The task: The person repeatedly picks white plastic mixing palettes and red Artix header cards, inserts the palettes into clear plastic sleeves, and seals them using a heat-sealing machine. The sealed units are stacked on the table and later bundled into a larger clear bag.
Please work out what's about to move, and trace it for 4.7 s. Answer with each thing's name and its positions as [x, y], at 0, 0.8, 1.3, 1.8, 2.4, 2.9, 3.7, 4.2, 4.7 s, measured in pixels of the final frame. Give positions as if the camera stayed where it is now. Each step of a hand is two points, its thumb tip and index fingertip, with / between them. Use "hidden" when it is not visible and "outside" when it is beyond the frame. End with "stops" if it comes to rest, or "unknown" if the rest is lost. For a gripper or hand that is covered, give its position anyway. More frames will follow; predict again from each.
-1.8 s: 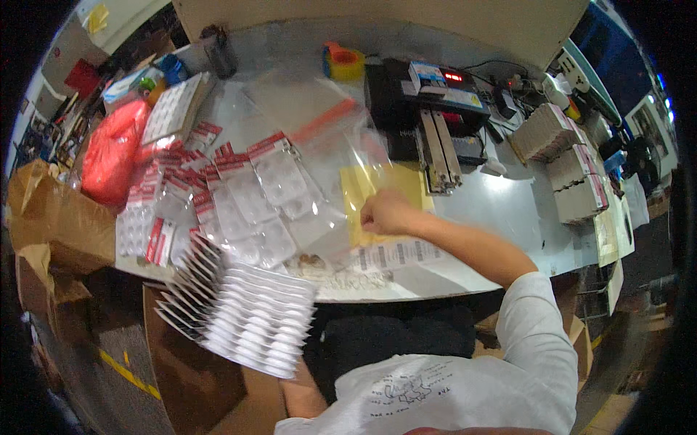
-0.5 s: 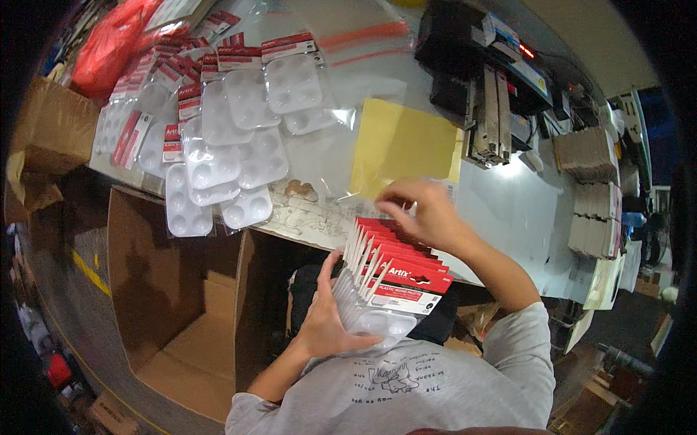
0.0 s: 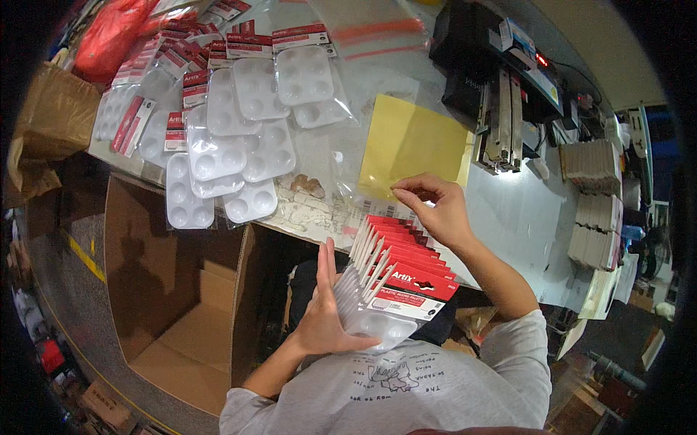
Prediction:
stack of packaged white palettes with red header cards: [390, 288] [385, 289] [385, 281] [389, 292] [375, 287] [363, 279] [333, 283] [332, 290] [331, 294]
large clear plastic bag: [383, 152] [385, 162] [383, 154] [377, 169] [388, 170] [393, 179] [310, 178] [278, 170] [300, 191]
left hand: [376, 338]/[318, 245] [381, 332]/[329, 249] [379, 336]/[314, 245] [376, 340]/[328, 250] [373, 334]/[356, 273] [366, 325]/[342, 266] [331, 323]/[280, 266] [329, 336]/[271, 273] [332, 342]/[273, 276]
right hand: [398, 193]/[396, 189] [397, 222]/[402, 216] [392, 198]/[392, 191] [380, 228]/[379, 226] [348, 245]/[349, 236] [374, 293]/[363, 279] [386, 243]/[390, 235] [388, 255]/[396, 223] [386, 272]/[389, 266]

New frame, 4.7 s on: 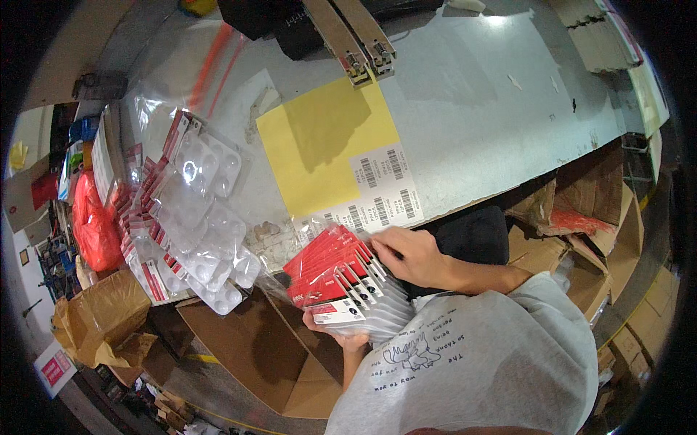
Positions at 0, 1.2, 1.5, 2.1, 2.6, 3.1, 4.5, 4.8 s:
stack of packaged white palettes with red header cards: [351, 291] [341, 276] [339, 275] [344, 276] [355, 289] [402, 285] [424, 182] [416, 169]
large clear plastic bag: [256, 245] [283, 180] [280, 179] [296, 185] [346, 269] [408, 243] [537, 74] [488, 36]
left hand: [371, 333]/[298, 307] [363, 286]/[314, 261] [358, 277]/[315, 256] [368, 277]/[330, 252] [392, 302]/[332, 264] [436, 329]/[373, 278] [433, 273]/[330, 187] [425, 283]/[323, 192]
right hand: [377, 248]/[374, 243] [382, 241]/[363, 237] [393, 258]/[380, 240] [418, 240]/[415, 219] [387, 297]/[386, 233] [438, 304]/[421, 250] [500, 220]/[462, 134] [498, 189]/[461, 111]

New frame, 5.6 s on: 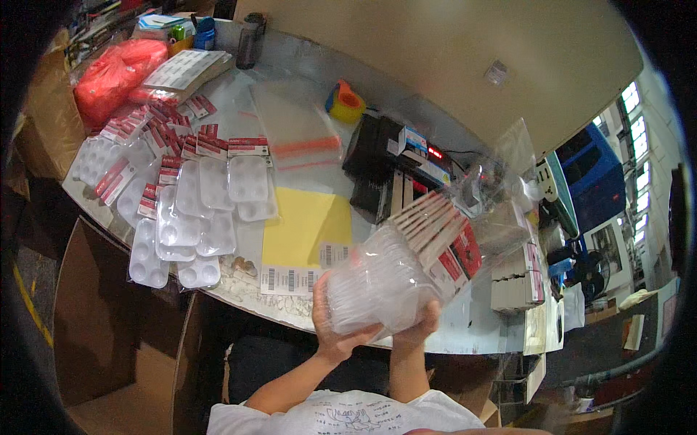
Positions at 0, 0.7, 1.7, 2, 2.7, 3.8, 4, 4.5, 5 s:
stack of packaged white palettes with red header cards: [397, 269] [376, 263] [323, 253] [316, 266] [316, 266] [316, 266] [316, 266] [316, 266] [321, 310]
large clear plastic bag: [430, 239] [378, 248] [312, 265] [313, 277] [308, 285] [298, 285] [298, 285] [302, 281] [320, 318]
thin red adhesive backing strip: hidden hidden hidden [323, 351] [294, 359] hidden hidden hidden hidden
left hand: [373, 330]/[327, 270] [338, 315]/[318, 281] [299, 282]/[301, 278] [287, 350]/[283, 356] [268, 348]/[264, 348] [246, 344]/[243, 349] [201, 321]/[208, 342] [278, 353]/[299, 352] [229, 350]/[234, 327]
right hand: [418, 315]/[402, 277] [359, 310]/[369, 264] [324, 340]/[313, 346] [349, 366]/[346, 381] [297, 339]/[300, 333] [460, 391]/[461, 387] [442, 362]/[442, 361] [348, 351]/[337, 345] [408, 321]/[407, 316]

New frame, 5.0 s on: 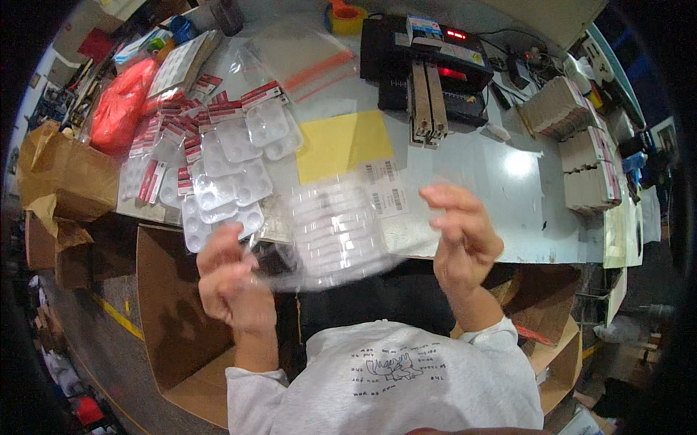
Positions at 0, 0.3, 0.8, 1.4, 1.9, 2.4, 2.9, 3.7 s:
stack of packaged white palettes with red header cards: [335, 228] [360, 305] [370, 300] [358, 283] [369, 170] [366, 172] [373, 168] [373, 168]
large clear plastic bag: [338, 237] [360, 312] [368, 301] [358, 283] [373, 178] [369, 175] [375, 171] [375, 171]
left hand: [231, 285]/[242, 263] [275, 341]/[289, 335] [312, 292]/[317, 305] [342, 310]/[337, 275] [421, 166]/[397, 168] [388, 236]/[389, 214] [366, 247]/[362, 234] [342, 247]/[331, 237]
right hand: [434, 227]/[431, 221] [441, 295]/[433, 295] [407, 266]/[404, 271] [387, 288]/[384, 260] [367, 240]/[355, 228] [391, 237]/[387, 243] [425, 239]/[433, 231] [434, 231]/[438, 229]

